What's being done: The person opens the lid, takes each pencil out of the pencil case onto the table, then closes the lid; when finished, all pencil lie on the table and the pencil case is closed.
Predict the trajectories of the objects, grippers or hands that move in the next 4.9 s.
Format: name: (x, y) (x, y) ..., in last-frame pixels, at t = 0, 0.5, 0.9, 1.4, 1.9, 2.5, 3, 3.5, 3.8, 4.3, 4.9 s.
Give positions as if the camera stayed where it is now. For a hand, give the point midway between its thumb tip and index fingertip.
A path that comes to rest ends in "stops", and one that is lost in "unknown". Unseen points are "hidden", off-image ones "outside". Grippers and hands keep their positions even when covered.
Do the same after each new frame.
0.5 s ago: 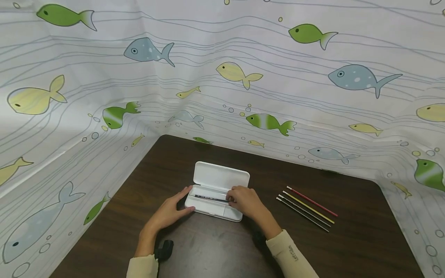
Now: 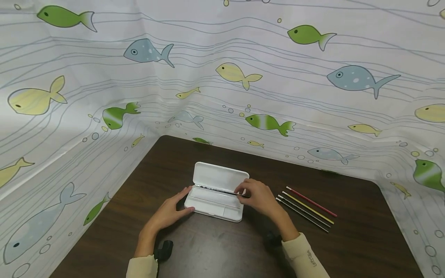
black pencil with white tip: (218, 191) (270, 186) (305, 188) (309, 200) (310, 204) stops
right hand: (233, 197) (283, 196) (319, 202) (322, 210) (322, 216) (324, 209) (286, 190) (232, 195) (231, 199) (229, 204) (227, 206)

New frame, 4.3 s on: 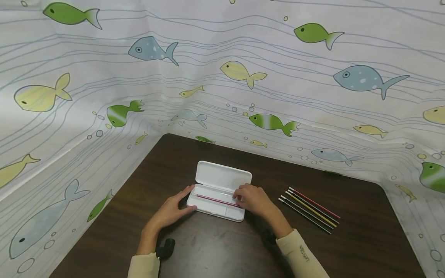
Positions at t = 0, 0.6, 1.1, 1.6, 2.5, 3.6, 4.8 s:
red pencil with white tip: (217, 201) (217, 199) (221, 193) (239, 186) (316, 204) (310, 207) (310, 210)
right hand: (231, 204) (230, 205) (237, 198) (257, 194) (339, 222) (324, 222) (322, 211)

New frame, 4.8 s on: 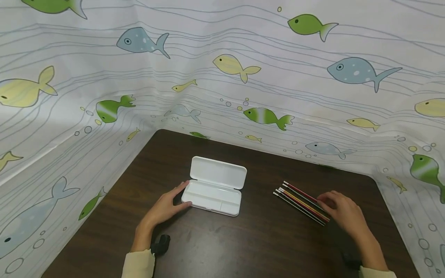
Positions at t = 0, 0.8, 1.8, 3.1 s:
white hinged pencil case: (214, 186) (214, 186) (211, 196) (212, 196)
right hand: (316, 205) (239, 171) (232, 198) (227, 217)

